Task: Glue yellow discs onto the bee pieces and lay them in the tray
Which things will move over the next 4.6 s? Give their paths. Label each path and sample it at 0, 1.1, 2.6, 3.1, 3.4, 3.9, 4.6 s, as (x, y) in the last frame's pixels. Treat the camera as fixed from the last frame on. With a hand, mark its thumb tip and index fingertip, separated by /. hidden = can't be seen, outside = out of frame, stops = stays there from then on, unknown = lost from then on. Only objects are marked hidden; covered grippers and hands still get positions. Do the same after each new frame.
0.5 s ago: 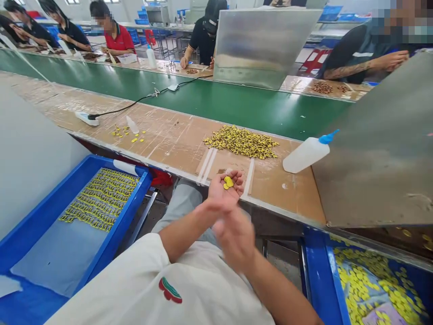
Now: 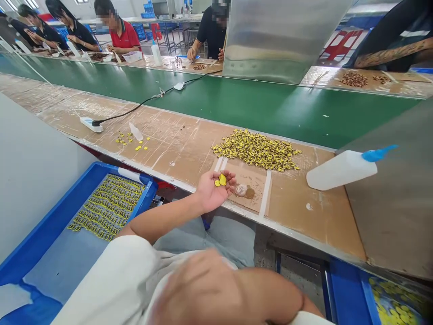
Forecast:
handful of yellow discs: (221, 181) (217, 179) (202, 159) (202, 161) (202, 163) (202, 163) (208, 169)
yellow disc: hidden hidden (206, 150) (206, 151) (206, 153) (206, 153) (213, 158)
yellow and brown bee piece: hidden hidden hidden hidden hidden (226, 158) (267, 186)
left hand: (223, 175)/(227, 172) (217, 172)/(220, 169) (204, 151)/(206, 148) (204, 152)/(206, 149) (204, 153)/(206, 150) (204, 153)/(207, 150) (210, 159)/(213, 152)
right hand: outside/(157, 316) (219, 183)/(225, 176) (234, 135)/(234, 132) (232, 151)/(233, 149) (224, 161)/(226, 158) (225, 158)/(227, 158) (268, 188)/(269, 189)

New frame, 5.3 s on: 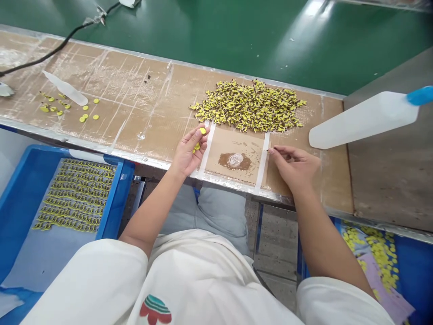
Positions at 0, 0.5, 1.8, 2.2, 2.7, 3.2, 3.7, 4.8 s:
yellow disc: (202, 131) (202, 130) (201, 130) (201, 130) (204, 133) (212, 130) (212, 133) (213, 134)
yellow and brown bee piece: (269, 151) (241, 157) (241, 162) (240, 160) (256, 153) (225, 121) (217, 130) (216, 131)
left hand: (200, 131)/(201, 122) (197, 129)/(201, 123) (198, 129)/(203, 127) (199, 129)/(203, 127) (202, 134)/(203, 128) (212, 132)/(212, 125) (212, 135)/(214, 128) (213, 136)/(215, 130)
right hand: (272, 150)/(276, 147) (243, 157)/(245, 156) (243, 161)/(247, 159) (242, 161)/(245, 158) (259, 152)/(265, 149) (229, 121)/(234, 116) (221, 128)/(226, 123) (221, 129)/(226, 125)

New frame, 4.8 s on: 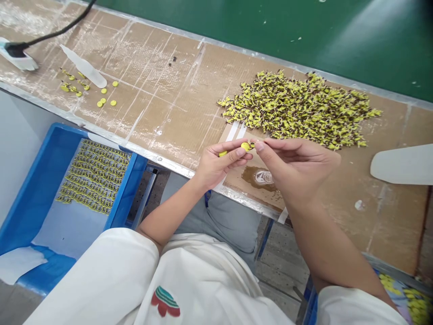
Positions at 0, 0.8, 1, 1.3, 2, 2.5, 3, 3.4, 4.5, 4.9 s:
handful of yellow discs: (223, 153) (222, 154) (221, 154) (221, 155) (211, 170) (183, 189) (175, 186) (169, 183) (164, 175) (161, 174)
yellow disc: (245, 146) (244, 148) (243, 148) (243, 148) (237, 157) (208, 169) (199, 167) (191, 165) (186, 125) (191, 123)
yellow and brown bee piece: (252, 144) (248, 146) (248, 146) (247, 147) (242, 156) (211, 168) (201, 168) (193, 165) (187, 123) (191, 121)
left hand: (246, 150)/(248, 140) (245, 151)/(246, 140) (245, 151)/(246, 141) (245, 151)/(245, 142) (239, 162)/(235, 145) (209, 182)/(210, 163) (200, 180)/(198, 161) (191, 175)/(191, 158) (159, 156)/(170, 149) (156, 158)/(164, 149)
right hand: (259, 144)/(267, 139) (254, 149)/(262, 141) (254, 149)/(260, 142) (253, 148)/(259, 142) (248, 157)/(257, 151) (216, 167)/(227, 162) (207, 169)/(216, 163) (198, 165)/(208, 159) (191, 121)/(191, 120) (193, 122)/(195, 118)

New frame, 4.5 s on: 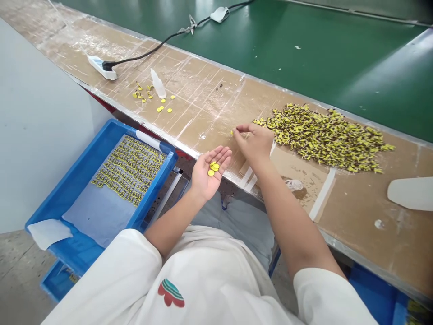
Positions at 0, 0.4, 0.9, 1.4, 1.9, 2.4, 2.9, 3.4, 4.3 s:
handful of yellow discs: (213, 168) (211, 166) (211, 166) (218, 166) (241, 174) (284, 195) (300, 203) (300, 191) hidden
yellow disc: hidden hidden hidden (216, 171) (238, 180) (307, 197) (318, 200) (320, 189) (276, 148)
left hand: (212, 152)/(222, 148) (210, 153)/(218, 147) (210, 152)/(218, 147) (210, 153)/(221, 152) (233, 158)/(238, 173) (296, 182)/(304, 184) (329, 208)/(323, 196) (324, 188)/(316, 181) (275, 149)/(275, 144)
right hand: (237, 130)/(237, 129) (234, 132)/(235, 129) (234, 131)/(238, 127) (221, 177)/(224, 176) (237, 184)/(239, 184) (310, 200)/(309, 200) (326, 204)/(321, 190) (336, 185)/(325, 173) (310, 161)/(311, 155)

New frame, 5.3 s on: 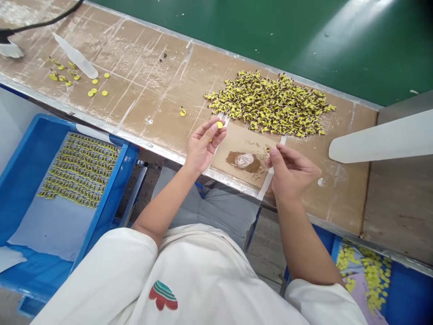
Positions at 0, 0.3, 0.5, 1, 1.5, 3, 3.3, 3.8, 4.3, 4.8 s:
yellow disc: (219, 125) (219, 125) (220, 125) (221, 125) (220, 125) (239, 147) (245, 157) (224, 145) (224, 145) (227, 147)
yellow and brown bee piece: (268, 151) (256, 159) (254, 159) (248, 159) (248, 158) (286, 160) (285, 163) (257, 160) (252, 159) (264, 162)
left hand: (216, 125)/(217, 119) (216, 126)/(217, 117) (216, 126)/(216, 116) (217, 125)/(214, 113) (215, 124)/(213, 114) (236, 149)/(238, 141) (243, 158)/(246, 151) (221, 145)/(223, 139) (221, 145)/(223, 139) (225, 148)/(225, 140)
right hand: (270, 150)/(276, 145) (260, 162)/(265, 158) (256, 162)/(259, 160) (252, 160)/(254, 158) (252, 159)/(255, 158) (292, 155)/(291, 156) (290, 156)/(290, 154) (255, 164)/(260, 158) (249, 165)/(256, 158) (269, 159)/(276, 157)

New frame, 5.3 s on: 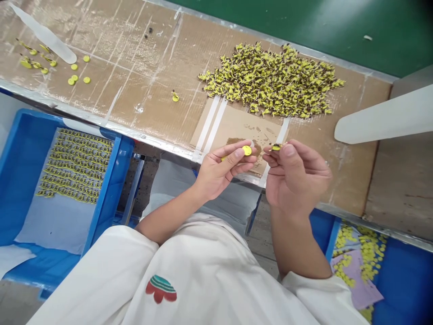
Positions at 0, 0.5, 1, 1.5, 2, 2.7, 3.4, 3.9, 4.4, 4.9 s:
handful of yellow discs: (224, 159) (223, 160) (223, 160) (222, 159) (222, 160) (219, 161) (210, 165) (195, 162) (178, 158) (154, 155)
yellow disc: (247, 150) (247, 150) (247, 151) (246, 150) (245, 150) (243, 151) (234, 151) (217, 145) (201, 140) (175, 138)
yellow and brown bee piece: (275, 147) (258, 150) (256, 150) (254, 149) (251, 151) (247, 152) (238, 149) (221, 144) (205, 140) (178, 137)
left hand: (245, 150)/(249, 143) (246, 152)/(248, 142) (246, 152)/(249, 142) (245, 152)/(248, 142) (245, 152)/(247, 142) (243, 154)/(243, 144) (238, 158)/(236, 143) (222, 153)/(215, 139) (204, 147)/(199, 135) (177, 144)/(173, 131)
right hand: (283, 147)/(290, 143) (265, 149)/(274, 147) (263, 150)/(270, 147) (260, 148)/(269, 146) (257, 151)/(267, 148) (251, 151)/(259, 147) (242, 150)/(251, 147) (225, 141)/(232, 140) (206, 138)/(214, 136) (178, 135)/(187, 131)

